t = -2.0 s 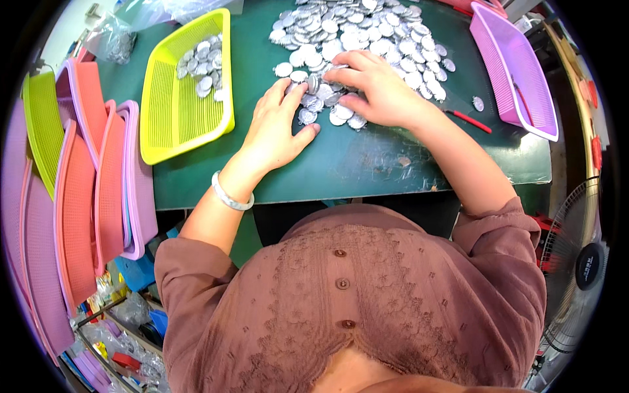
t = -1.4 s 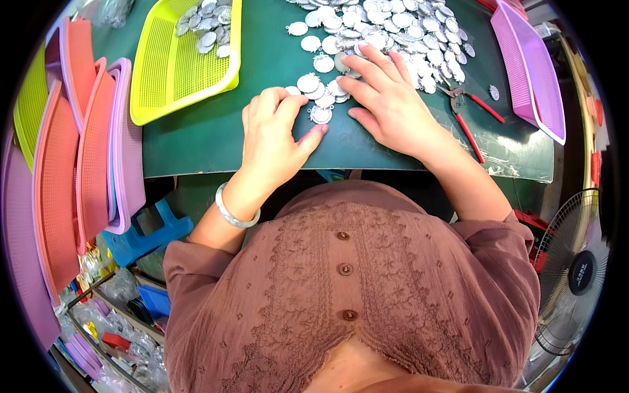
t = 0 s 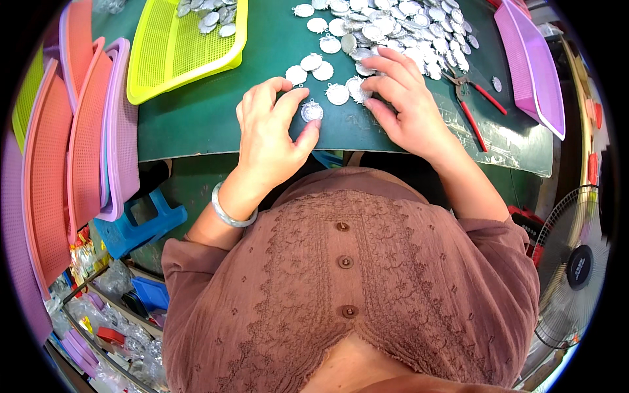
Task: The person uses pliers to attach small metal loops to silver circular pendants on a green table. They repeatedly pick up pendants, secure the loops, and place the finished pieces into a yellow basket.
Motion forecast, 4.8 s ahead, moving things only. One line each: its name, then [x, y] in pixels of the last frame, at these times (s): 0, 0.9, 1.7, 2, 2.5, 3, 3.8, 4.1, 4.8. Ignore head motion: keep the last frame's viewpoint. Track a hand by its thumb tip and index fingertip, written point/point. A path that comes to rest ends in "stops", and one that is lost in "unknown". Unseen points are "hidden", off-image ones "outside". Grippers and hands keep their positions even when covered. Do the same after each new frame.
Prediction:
silver round pendant: [312, 112] [328, 108] [311, 114] [304, 116] stops
silver round pendant: [360, 92] [358, 118] stops
silver round pendant: [337, 94] [337, 94] [337, 94] [359, 98] [368, 100] [366, 100] hidden hidden hidden
silver round pendant: [322, 71] [322, 71] [322, 71] [322, 71] [322, 71] [322, 71] [330, 86] stops
silver round pendant: [311, 62] [311, 62] [311, 62] [311, 62] [311, 62] [304, 61] [282, 65] stops
silver round pendant: [296, 75] [296, 75] [296, 75] [296, 75] [295, 75] [297, 81] [297, 81] [297, 81] [298, 92]
left hand: [312, 124]/[308, 96] [320, 122]/[330, 102] [347, 128]/[349, 101] [325, 108]/[327, 83] [303, 86]/[301, 59] [294, 59]/[293, 55] [270, 74]/[271, 57] [287, 95]/[292, 73] [277, 83]/[277, 79]
right hand: [370, 104]/[367, 89] [381, 124]/[379, 107] [381, 92]/[376, 79] [377, 103]/[366, 93] [372, 109]/[382, 94] [366, 97]/[374, 85] [342, 76]/[331, 64] [357, 74]/[344, 62] [364, 86]/[354, 75]

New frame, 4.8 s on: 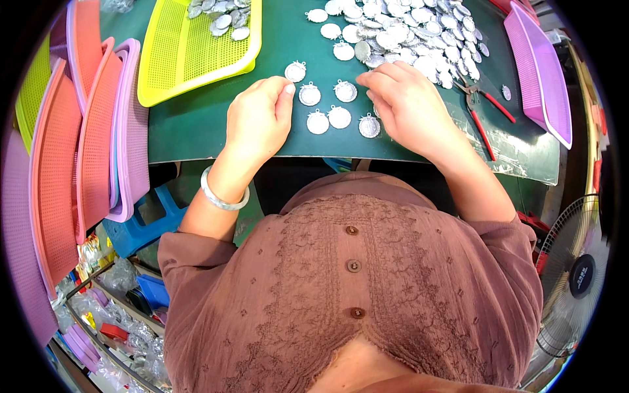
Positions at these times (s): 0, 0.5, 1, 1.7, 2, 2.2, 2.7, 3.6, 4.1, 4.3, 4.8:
silver round pendant: [317, 123] [317, 123] [317, 123] [317, 123] [317, 123] [317, 123] [310, 108] [312, 112] [316, 117] hidden hidden
silver round pendant: [370, 127] [370, 127] [370, 127] [363, 123] [356, 121] [355, 123] [341, 121] hidden hidden hidden hidden
silver round pendant: hidden [380, 109] [380, 109] [373, 109] [370, 111] [369, 113] [355, 111] hidden hidden hidden hidden
silver round pendant: [295, 72] [295, 72] [295, 72] [281, 87] [278, 101] hidden hidden hidden hidden hidden hidden
silver round pendant: [310, 95] [310, 95] [310, 95] [304, 101] [299, 105] [298, 106] [302, 91] [301, 91] [305, 96] hidden hidden
left hand: [290, 88]/[289, 85] [294, 105]/[292, 93] [295, 103]/[292, 80] [287, 120]/[290, 97] [285, 127]/[286, 105] [297, 133]/[292, 101] [313, 125]/[309, 92] [306, 121]/[317, 95] [316, 126]/[319, 101] unknown
right hand: [376, 94]/[366, 83] [373, 98]/[369, 88] [449, 101]/[449, 91] [376, 130]/[374, 110] [368, 129]/[370, 110] [367, 129]/[369, 109] [352, 122]/[347, 94] [352, 96]/[356, 84] [355, 89]/[369, 95] [364, 96]/[372, 92] [352, 100]/[363, 94]

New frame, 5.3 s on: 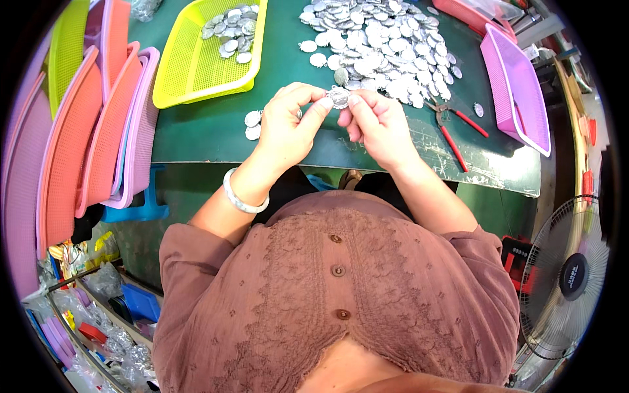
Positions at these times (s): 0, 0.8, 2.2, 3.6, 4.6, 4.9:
silver round pendant: [339, 97] [334, 104] [322, 117] hidden hidden hidden
silver round pendant: hidden hidden hidden [338, 104] [332, 120] [332, 120]
left hand: [326, 104]/[325, 99] [329, 98]/[341, 99] [316, 118]/[310, 119] [319, 102]/[320, 92] [305, 107]/[310, 94] [328, 129]/[322, 110]
right hand: [349, 98]/[339, 109] [338, 120]/[342, 113] [364, 104]/[363, 91] [340, 117]/[345, 104] [348, 124]/[351, 112] [442, 119]/[449, 109]

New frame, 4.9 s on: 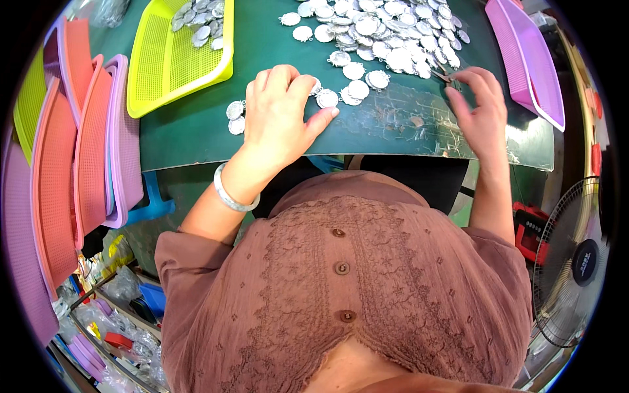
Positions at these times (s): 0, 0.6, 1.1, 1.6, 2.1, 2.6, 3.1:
red-handled pliers: [452, 83] [464, 104] [475, 106] [392, 116] [390, 123] [384, 123] [388, 138]
silver round pendant: [327, 98] [318, 104] [315, 87] [319, 91] [318, 93] [321, 102] [320, 116]
left hand: [323, 109]/[314, 90] [315, 104]/[313, 83] [319, 80]/[321, 75] [327, 85]/[330, 94] [328, 89]/[330, 99] [333, 103]/[336, 117] [329, 118]/[336, 124]
right hand: [452, 90]/[459, 78] [470, 120]/[476, 92] [469, 121]/[471, 95] [383, 136]/[385, 99] [377, 142]/[378, 109] [374, 140]/[377, 111] [377, 154]/[375, 128]

